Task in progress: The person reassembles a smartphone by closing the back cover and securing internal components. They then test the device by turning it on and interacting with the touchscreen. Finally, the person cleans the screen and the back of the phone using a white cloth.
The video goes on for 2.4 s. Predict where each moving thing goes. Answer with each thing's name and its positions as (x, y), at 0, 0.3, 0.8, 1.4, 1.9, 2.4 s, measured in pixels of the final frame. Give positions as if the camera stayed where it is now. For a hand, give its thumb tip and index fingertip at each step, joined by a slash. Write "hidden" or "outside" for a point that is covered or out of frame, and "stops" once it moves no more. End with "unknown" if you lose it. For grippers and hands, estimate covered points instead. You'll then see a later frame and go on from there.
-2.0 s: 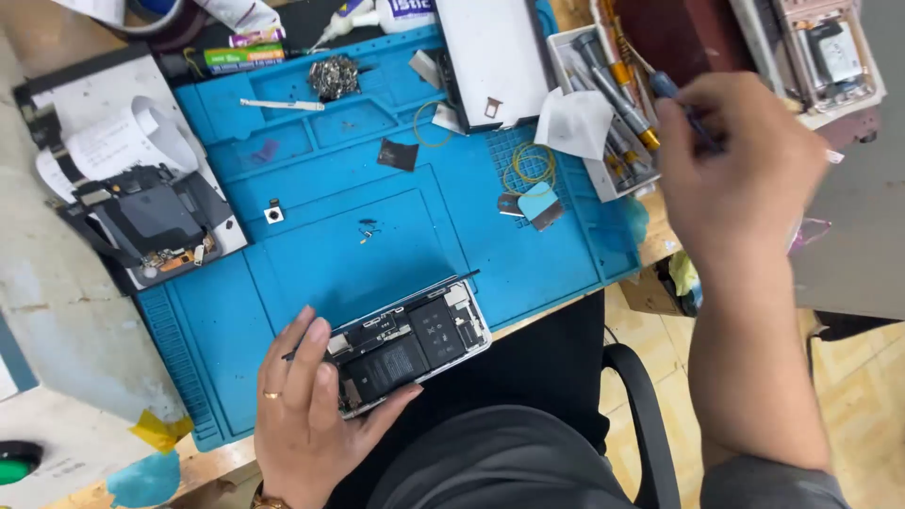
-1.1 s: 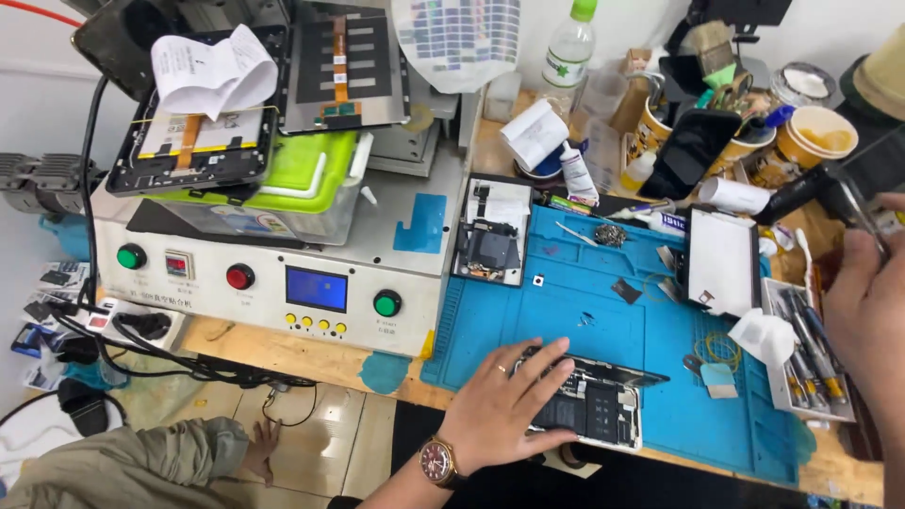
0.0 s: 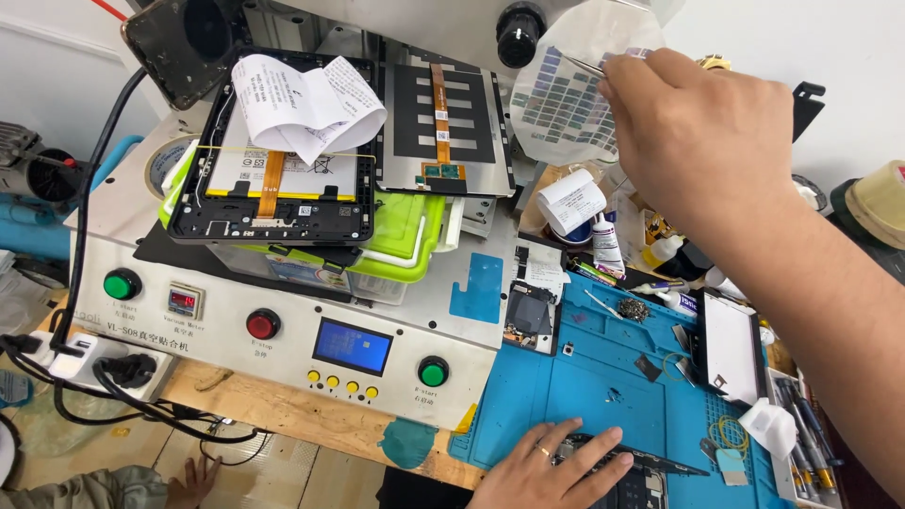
white-edged smartphone: (619, 476) (618, 479) (629, 460) (638, 455) stops
metal tweezers: (595, 69) (619, 139) outside (651, 492) outside outside
tiny holographic sticker: hidden (585, 128) (665, 505) (618, 456) (617, 458) hidden
left hand: outside/(630, 453) outside/(634, 452) (634, 498)/(624, 445) (638, 490)/(623, 436) stops
right hand: (618, 79)/(625, 82) (638, 150)/(647, 161) outside (651, 488)/outside (642, 487)/outside (639, 488)/outside

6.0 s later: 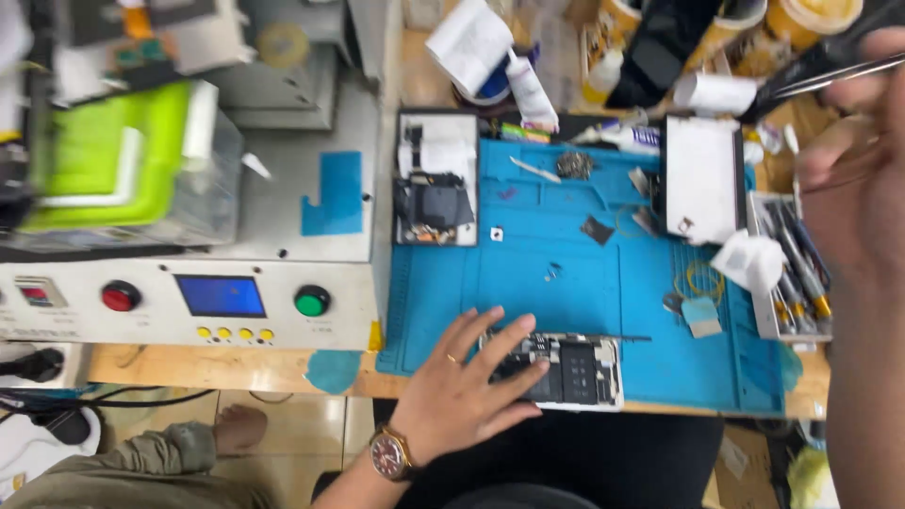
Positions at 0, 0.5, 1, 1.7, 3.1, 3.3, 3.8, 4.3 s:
white-edged smartphone: (554, 370) (528, 370) (546, 334) (548, 337) (546, 332) (560, 343) (541, 313) (545, 329)
metal tweezers: hidden outside (800, 181) hidden hidden hidden hidden hidden
left hand: (545, 414)/(550, 359) (516, 410)/(519, 369) (499, 343)/(505, 325) (516, 390)/(514, 323) (523, 366)/(517, 281) (528, 386)/(497, 267) (486, 308)/(564, 272) (494, 317)/(580, 291)

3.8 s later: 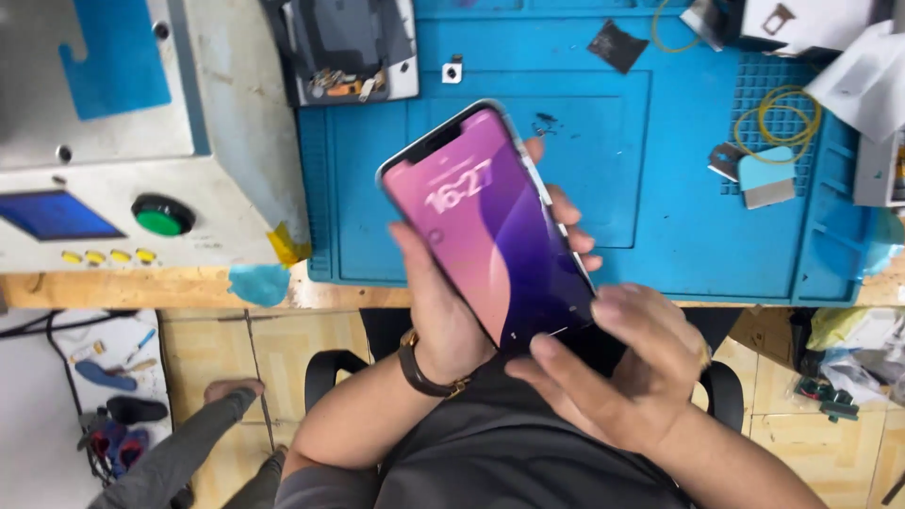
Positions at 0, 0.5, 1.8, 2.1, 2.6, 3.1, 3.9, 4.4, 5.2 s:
white-edged smartphone: (491, 230) (491, 261) (504, 320) (555, 336) (555, 340) (525, 311) (527, 312) (527, 316) (538, 324)
left hand: (392, 235)/(537, 152) (400, 253)/(559, 188) (420, 299)/(576, 256) (480, 303)/(585, 290) (482, 308)/(600, 282) (446, 278)/(593, 281) (451, 279)/(590, 278) (451, 291)/(597, 282) (460, 291)/(605, 298)
right hand: (509, 365)/(545, 337) (498, 361)/(507, 379) (511, 441)/(525, 418) (534, 469)/(542, 358) (553, 430)/(574, 308) (515, 486)/(510, 416) (529, 409)/(503, 416) (531, 438)/(556, 421) (512, 408)/(510, 423)

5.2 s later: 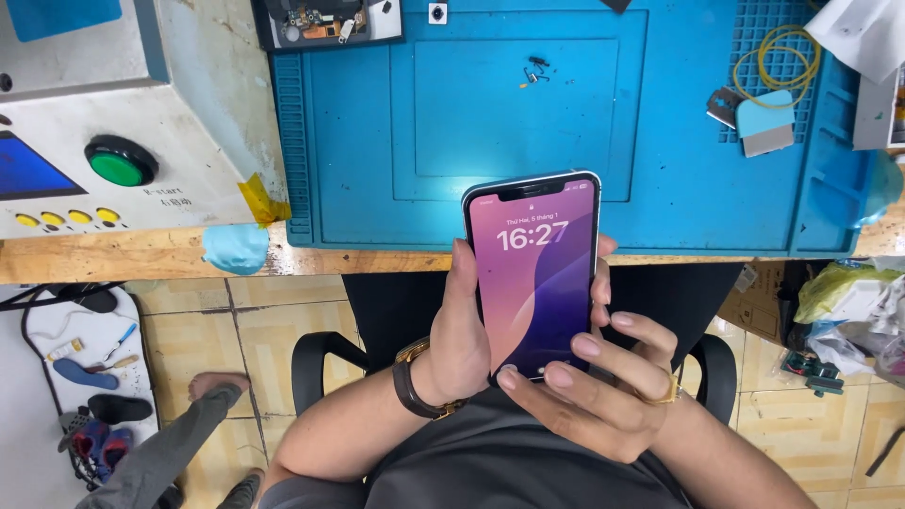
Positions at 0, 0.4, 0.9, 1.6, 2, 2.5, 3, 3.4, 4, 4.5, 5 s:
left hand: (452, 244)/(604, 249) (451, 243)/(610, 248) (455, 243)/(606, 244) (454, 244)/(602, 245) (462, 256)/(614, 251) (459, 249)/(608, 251) (457, 252)/(610, 253) (459, 242)/(606, 244) (453, 250)/(599, 241) (448, 244)/(591, 236) (447, 293)/(533, 246)
right hand: (508, 372)/(507, 386) (509, 377)/(512, 396) (509, 393)/(518, 401) (520, 368)/(510, 388) (519, 377)/(517, 406) (521, 370)/(517, 391) (522, 380)/(514, 396) (522, 374)/(516, 386) (516, 367)/(514, 390) (518, 365)/(514, 381) (539, 388)/(603, 269)

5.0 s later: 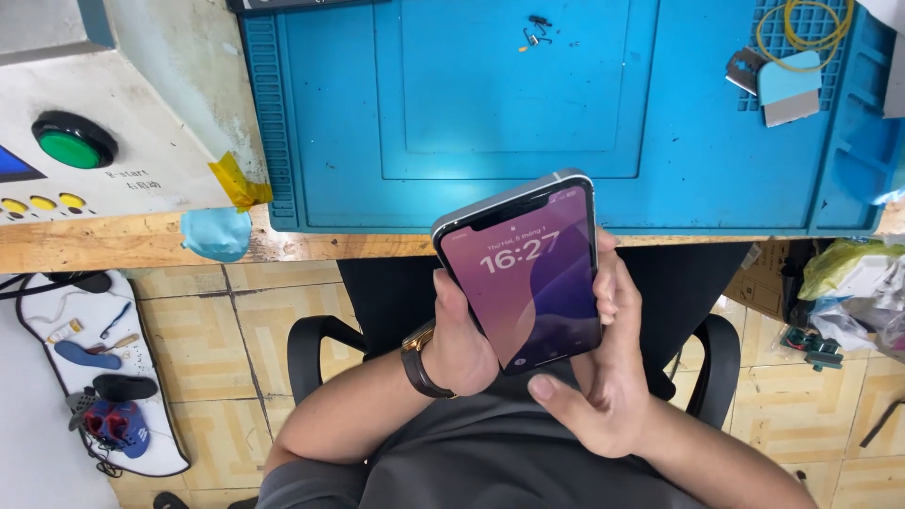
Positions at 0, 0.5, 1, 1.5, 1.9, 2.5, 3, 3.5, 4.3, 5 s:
white-edged smartphone: (523, 273) (527, 298) (532, 301) (503, 276) (512, 298) (531, 306) (530, 299) (522, 288) (577, 292) (621, 282)
left hand: (439, 274)/(531, 223) (440, 317)/(531, 278) (445, 316)/(559, 269) (419, 329)/(573, 228) (457, 377)/(564, 233) (500, 402)/(575, 247) (535, 385)/(541, 236) (524, 301)/(535, 227) (530, 299)/(542, 267) (533, 244)/(555, 203)
right hand: (538, 374)/(606, 247) (533, 377)/(593, 298) (542, 402)/(595, 311) (546, 386)/(626, 279) (526, 359)/(589, 274) (528, 366)/(597, 292) (515, 370)/(542, 315) (501, 358)/(525, 301) (656, 334)/(622, 307) (609, 339)/(597, 319)

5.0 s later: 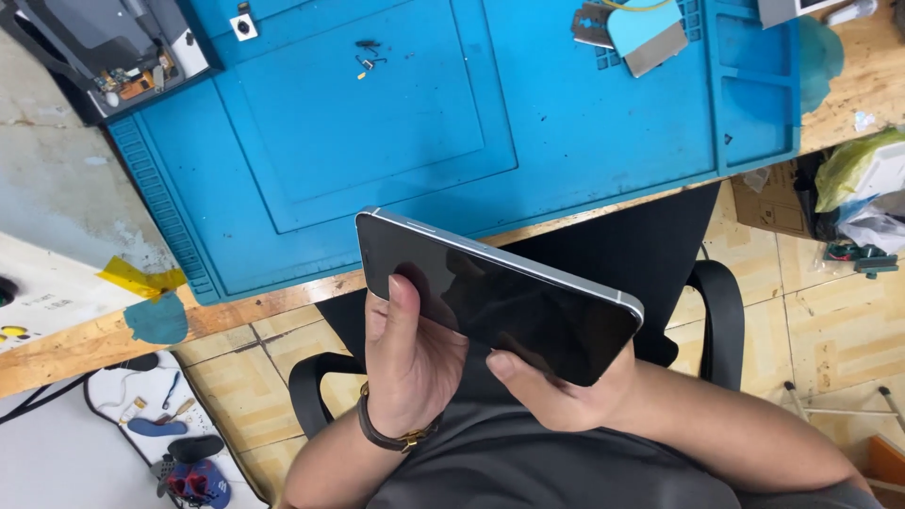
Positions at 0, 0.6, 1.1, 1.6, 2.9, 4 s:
white-edged smartphone: (498, 296) (512, 283) (531, 243) (525, 243) (503, 274) (508, 288)
left hand: (394, 282)/(414, 233) (421, 281)/(448, 240) (461, 295)/(466, 279) (453, 302)/(459, 284) (454, 312)/(427, 255) (489, 354)/(425, 267)
right hand: (496, 357)/(487, 337) (529, 324)/(531, 330) (553, 288)/(574, 323) (552, 296)/(557, 328) (566, 306)/(593, 225) (570, 303)/(580, 237)

